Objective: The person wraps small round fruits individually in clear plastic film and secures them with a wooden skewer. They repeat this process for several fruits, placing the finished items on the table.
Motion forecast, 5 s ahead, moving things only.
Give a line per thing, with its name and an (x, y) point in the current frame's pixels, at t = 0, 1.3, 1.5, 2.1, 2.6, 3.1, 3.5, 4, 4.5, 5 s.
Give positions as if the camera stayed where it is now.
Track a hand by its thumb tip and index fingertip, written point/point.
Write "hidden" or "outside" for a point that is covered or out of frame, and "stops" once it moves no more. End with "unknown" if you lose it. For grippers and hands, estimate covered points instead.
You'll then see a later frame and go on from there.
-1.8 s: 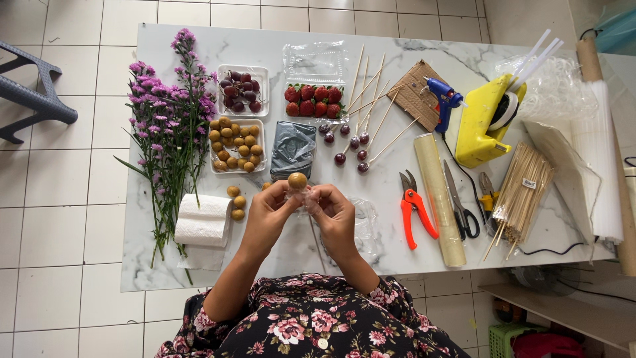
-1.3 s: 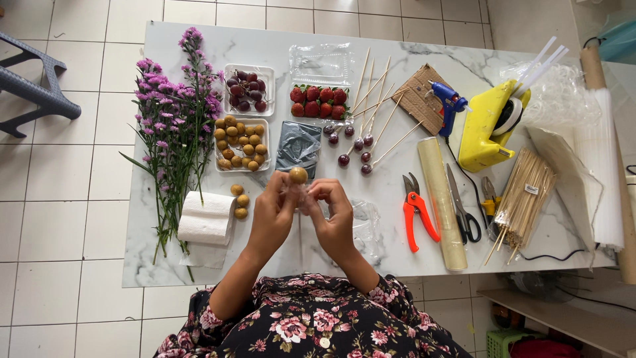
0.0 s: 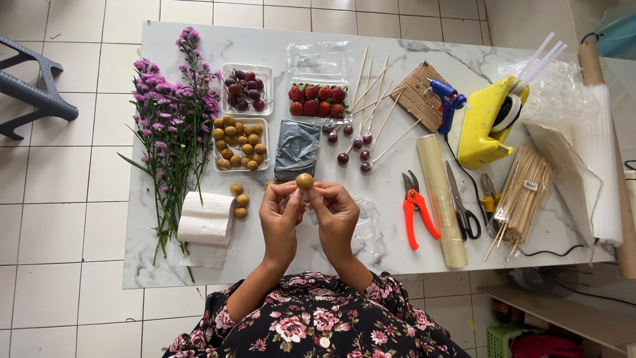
tan round fruit on a wooden skewer with clear film: (304, 182) (306, 184) (308, 182) (314, 178) (310, 181) (312, 183) (315, 173) (315, 169) (310, 169) (305, 176)
left hand: (298, 189)/(296, 192) (305, 195)/(302, 197) (302, 196)/(298, 194) (301, 200)/(294, 183) (304, 196)/(304, 193) (292, 194)/(296, 193) (291, 191)/(291, 197) (278, 199)/(290, 187) (300, 213)/(313, 205) (290, 203)/(285, 206)
right hand: (310, 189)/(314, 194) (309, 192)/(323, 172) (312, 191)/(319, 168) (318, 187)/(323, 171) (315, 189)/(319, 173) (318, 190)/(320, 176) (324, 177)/(327, 164) (322, 173)/(322, 162) (314, 173)/(313, 163) (310, 179)/(308, 170)

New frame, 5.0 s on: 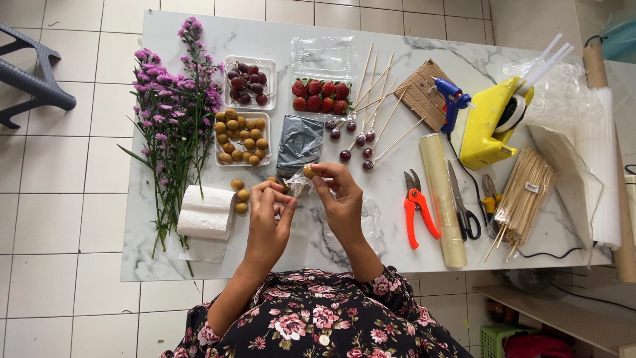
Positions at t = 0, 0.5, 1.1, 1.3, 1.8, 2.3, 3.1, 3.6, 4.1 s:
left hand: (293, 199)/(288, 202) (292, 202)/(290, 200) (278, 181)/(280, 185) (273, 179)/(269, 178) (274, 197)/(273, 186) (289, 206)/(294, 195) (295, 192)/(287, 179) (288, 186)/(286, 191) (304, 193)/(300, 194)

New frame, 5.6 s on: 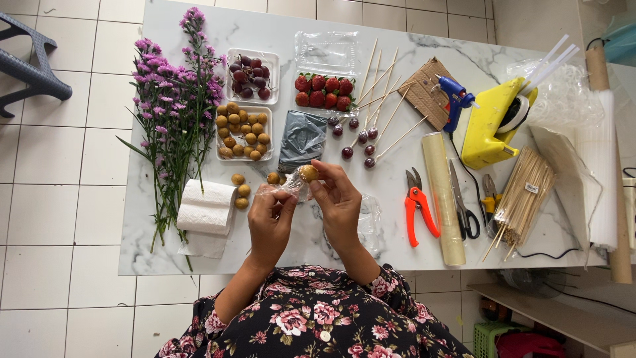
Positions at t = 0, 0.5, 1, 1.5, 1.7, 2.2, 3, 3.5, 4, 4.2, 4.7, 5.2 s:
tan round fruit on a wooden skewer with clear film: (309, 174) (309, 175) (309, 176) (316, 174) (307, 180) (301, 182) (297, 179) (287, 176) (292, 183) (296, 184) (297, 180) (305, 181)
left hand: (294, 194)/(289, 194) (288, 199)/(262, 173) (293, 199)/(266, 173) (308, 209)/(273, 170) (275, 195)/(285, 168) (290, 188)/(288, 186) (297, 188)/(297, 194) (288, 185)/(289, 191) (294, 192)/(289, 199) (296, 196)/(293, 202) (292, 192)/(289, 198) (302, 193)/(299, 201)
right hand: (312, 181)/(315, 162) (312, 183)/(313, 163) (308, 188)/(316, 166) (308, 187)/(323, 165) (300, 193)/(313, 168) (296, 193)/(309, 183) (299, 188)/(301, 186) (293, 202)/(289, 190) (311, 187)/(314, 164) (299, 185)/(293, 170) (300, 185)/(296, 171) (311, 187)/(308, 169)

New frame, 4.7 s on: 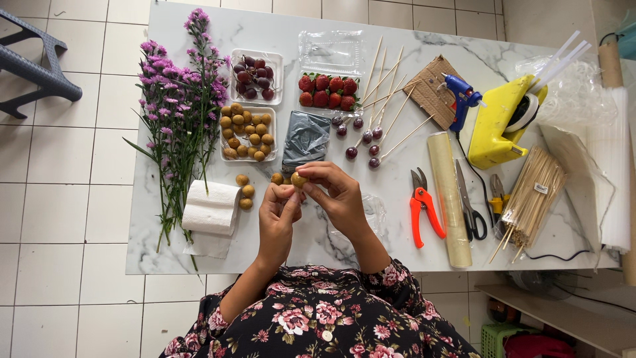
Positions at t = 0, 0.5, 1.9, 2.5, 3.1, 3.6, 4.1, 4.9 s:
tan round fruit on a wooden skewer with clear film: (299, 180) (307, 181) (301, 178) (306, 178) (313, 180) stops
left hand: (295, 192)/(292, 198) (305, 193)/(301, 201) (302, 192)/(292, 194) (306, 193)/(297, 193) (312, 193)/(303, 194) (310, 188)/(302, 190) (313, 188)/(305, 192) (312, 192)/(304, 200)
right hand: (302, 185)/(298, 172) (313, 187)/(310, 169) (510, 162)/(507, 163) (505, 163)/(512, 160) (510, 166)/(512, 160) (451, 150)/(452, 149) (321, 193)/(319, 191) (316, 188)/(315, 190)

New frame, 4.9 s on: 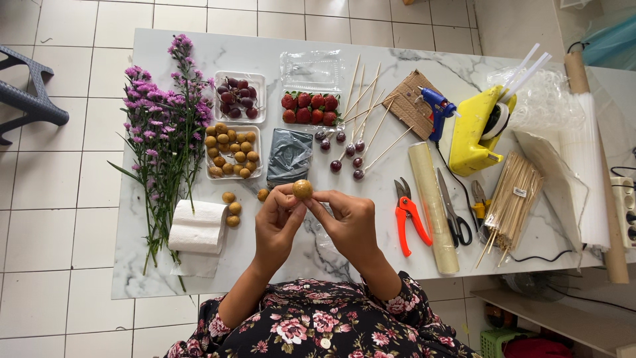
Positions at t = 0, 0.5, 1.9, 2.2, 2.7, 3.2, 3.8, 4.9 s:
tan round fruit on a wooden skewer with clear film: (302, 190) (302, 190) (303, 210) (311, 220) (316, 207) (321, 200) (329, 199) (334, 190)
left hand: (303, 203)/(296, 212) (294, 201)/(289, 212) (302, 218)/(299, 223) (307, 227)/(300, 233) (307, 219)/(307, 227) stops
right hand: (307, 199)/(306, 202) (302, 205)/(299, 201) (305, 221)/(300, 212) (305, 232)/(307, 227) (308, 217)/(310, 210) (309, 215)/(311, 211) (309, 215)/(311, 216) (309, 217)/(305, 200)

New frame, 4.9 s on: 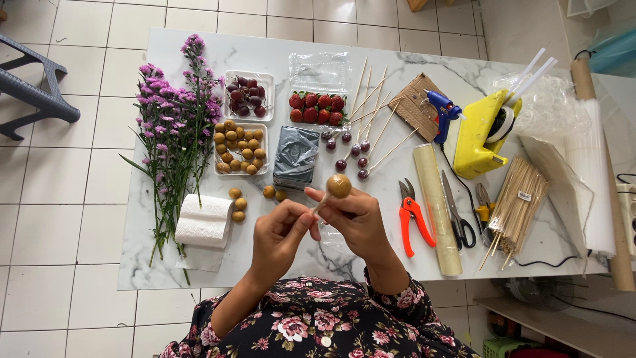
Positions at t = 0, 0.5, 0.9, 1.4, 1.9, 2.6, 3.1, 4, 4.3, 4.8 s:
tan round fruit on a wooden skewer with clear film: (339, 186) (333, 186) (344, 191) (347, 181) (347, 189) (348, 184) (364, 171) (361, 171) stops
left hand: (310, 214)/(316, 222) (310, 214)/(313, 222) (315, 210)/(314, 213) (313, 204)/(316, 216) (317, 210)/(317, 180) (345, 201)/(339, 178) (309, 235)/(308, 208) (278, 234)/(281, 226) (303, 225)/(306, 220) (277, 201)/(273, 197)
right hand: (315, 212)/(311, 195) (311, 214)/(311, 204) (315, 208)/(324, 204) (319, 205)/(316, 197) (321, 211)/(331, 208) (369, 155)/(365, 158) (381, 144)/(374, 147) (367, 154)/(366, 150) (365, 146)/(364, 140) (355, 209)/(361, 209)

